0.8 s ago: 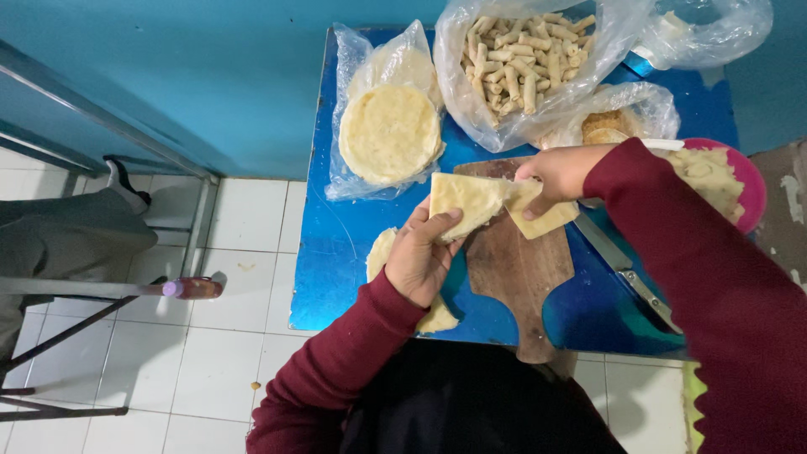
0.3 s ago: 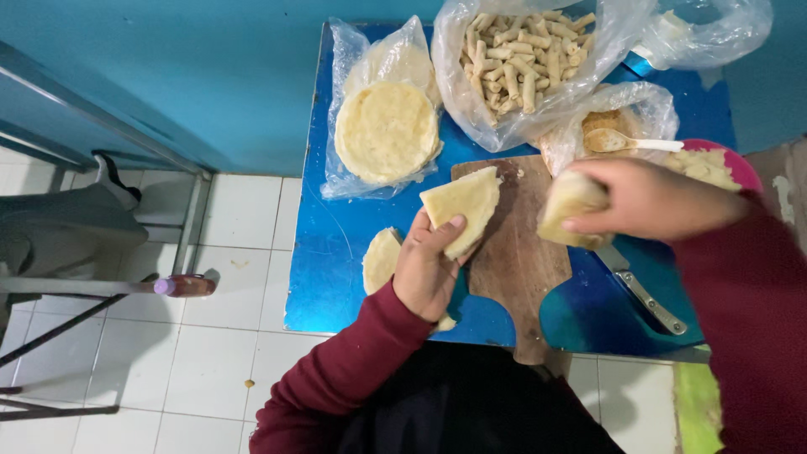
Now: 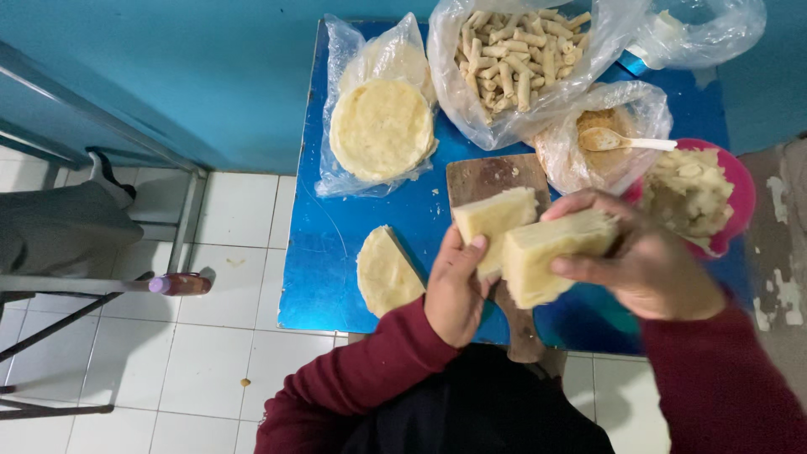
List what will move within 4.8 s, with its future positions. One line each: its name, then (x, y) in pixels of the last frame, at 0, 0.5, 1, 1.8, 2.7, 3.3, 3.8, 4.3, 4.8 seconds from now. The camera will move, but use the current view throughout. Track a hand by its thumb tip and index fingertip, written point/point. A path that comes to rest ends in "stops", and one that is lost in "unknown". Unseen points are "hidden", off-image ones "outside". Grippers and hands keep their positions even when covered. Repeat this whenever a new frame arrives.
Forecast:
quarter-round stack of pastry wrappers: (492, 224) (512, 236) (510, 244) (495, 294) (330, 228) (331, 219) stops
quarter-round stack of pastry wrappers: (552, 256) (550, 264) (530, 262) (506, 297) (318, 222) (311, 214) stops
half-round stack of pastry wrappers: (388, 275) (388, 275) (388, 275) (388, 275) (388, 275) (401, 297) (406, 300) (524, 234) (517, 236)
kitchen knife: (616, 270) (616, 270) (616, 270) (616, 270) (616, 270) (616, 270) (606, 273) (645, 280) (575, 270)
left hand: (480, 238)/(491, 210) (502, 266)/(510, 229) (544, 305)/(510, 234) (520, 326)/(497, 257) (322, 224)/(322, 191) (372, 292)/(406, 262) (372, 308)/(384, 277) (514, 243)/(487, 238) (483, 250)/(465, 239)
right hand: (567, 268)/(551, 226) (563, 270)/(552, 228) (526, 267)/(534, 215) (540, 347)/(527, 264) (567, 308)/(570, 278) (632, 304)/(654, 283) (604, 305)/(618, 277) (643, 315)/(640, 302) (591, 302)/(594, 289)

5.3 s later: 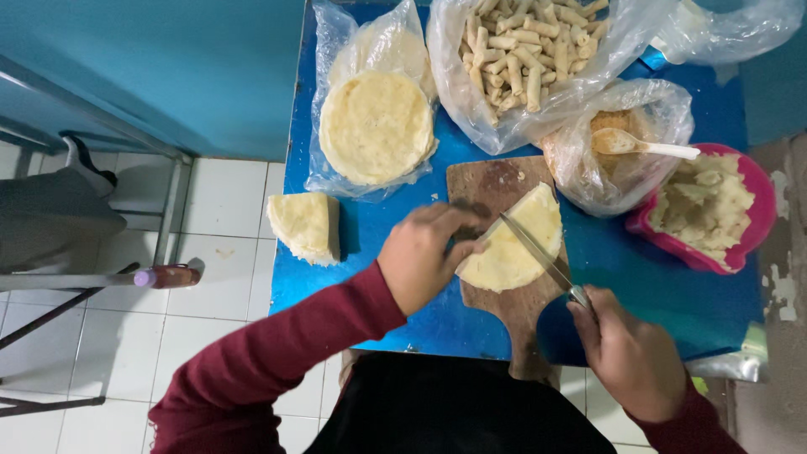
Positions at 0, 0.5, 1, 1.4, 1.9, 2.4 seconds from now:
half-round stack of pastry wrappers: (518, 243) (518, 251) (508, 257) (506, 264) (508, 267) (505, 271)
kitchen knife: (557, 274) (557, 276) (554, 278) (544, 278) (534, 274) (533, 282)
left hand: (483, 252)/(478, 227) (480, 265)/(532, 235) (468, 269)/(515, 249) (470, 278)/(513, 254) (509, 252)/(513, 248) (508, 257)/(511, 253)
right hand: (576, 309)/(586, 294) (570, 310)/(583, 295) (561, 316)/(578, 305) (547, 319)/(572, 312) (530, 306)/(557, 301) (530, 312)/(555, 309)

